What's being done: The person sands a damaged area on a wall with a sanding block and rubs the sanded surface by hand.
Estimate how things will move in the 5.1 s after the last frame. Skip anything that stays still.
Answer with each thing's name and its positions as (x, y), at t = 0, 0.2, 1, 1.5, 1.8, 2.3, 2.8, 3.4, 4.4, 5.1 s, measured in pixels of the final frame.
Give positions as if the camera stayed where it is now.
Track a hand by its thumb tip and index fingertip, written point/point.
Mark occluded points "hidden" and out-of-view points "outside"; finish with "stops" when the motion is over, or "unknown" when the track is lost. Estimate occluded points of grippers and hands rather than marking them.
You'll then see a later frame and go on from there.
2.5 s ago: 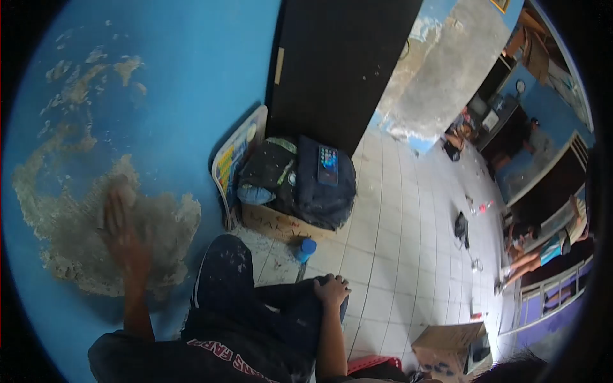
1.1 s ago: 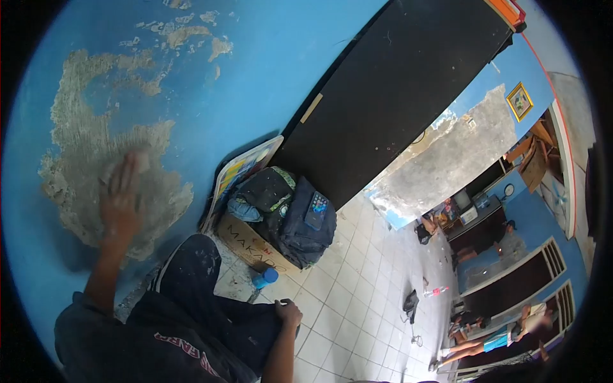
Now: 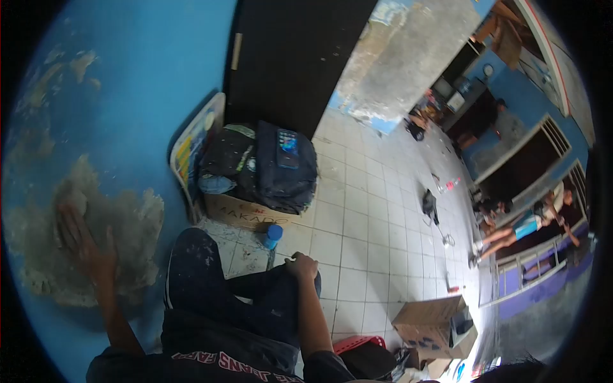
gray sandpaper pad: (70, 203) (32, 206) (48, 202) (71, 187) (82, 180) (81, 193) (80, 214) (80, 208) (70, 218) (121, 212)
left hand: (98, 220)/(69, 201) (69, 208)/(32, 203) (89, 203)/(51, 196) (73, 182)/(35, 174) (106, 198)/(80, 177) (111, 210)/(82, 190) (113, 232)/(83, 206) (106, 227)/(81, 201) (108, 230)/(71, 205) (118, 225)/(117, 218)

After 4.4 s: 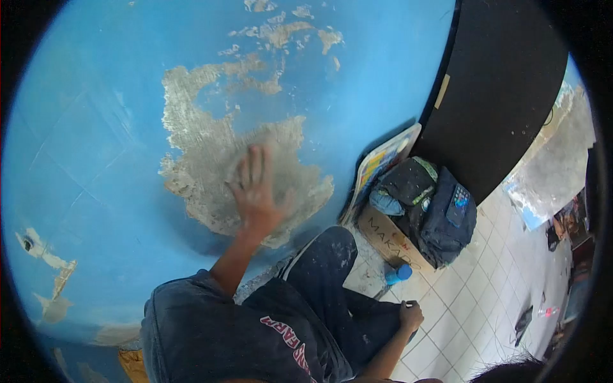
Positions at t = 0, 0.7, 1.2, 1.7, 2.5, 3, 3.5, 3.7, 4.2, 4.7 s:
gray sandpaper pad: (258, 158) (315, 184) (373, 263) (354, 238) (348, 262) (304, 221) (292, 202) (279, 178) (281, 187) (286, 193)
left hand: (289, 189)/(268, 149) (306, 192)/(307, 186) (372, 264)/(371, 260) (328, 236)/(326, 234) (334, 274)/(343, 268) (303, 212)/(318, 213) (283, 190)/(294, 189) (269, 175)/(284, 170) (267, 179)/(287, 174) (273, 186)/(289, 183)
right hand: (403, 303)/(409, 305) (403, 303)/(408, 304) (376, 269)/(362, 263) (349, 250)/(349, 254) (363, 260)/(363, 261) (399, 283)/(394, 282) (400, 286)/(397, 282) (401, 289)/(397, 287) (398, 287)/(395, 282) (395, 285)/(392, 281)

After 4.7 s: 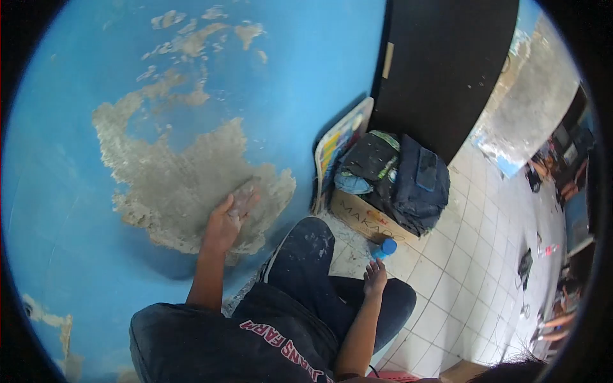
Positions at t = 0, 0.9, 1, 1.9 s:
gray sandpaper pad: (243, 198) (226, 187) (221, 183) (244, 191)
left hand: (228, 194)/(244, 187) (206, 187)/(224, 177) (202, 187)/(217, 173) (223, 189)/(236, 182)
right hand: (381, 262)/(378, 258) (398, 279)/(405, 284) (399, 278)/(405, 283) (402, 275)/(406, 277)

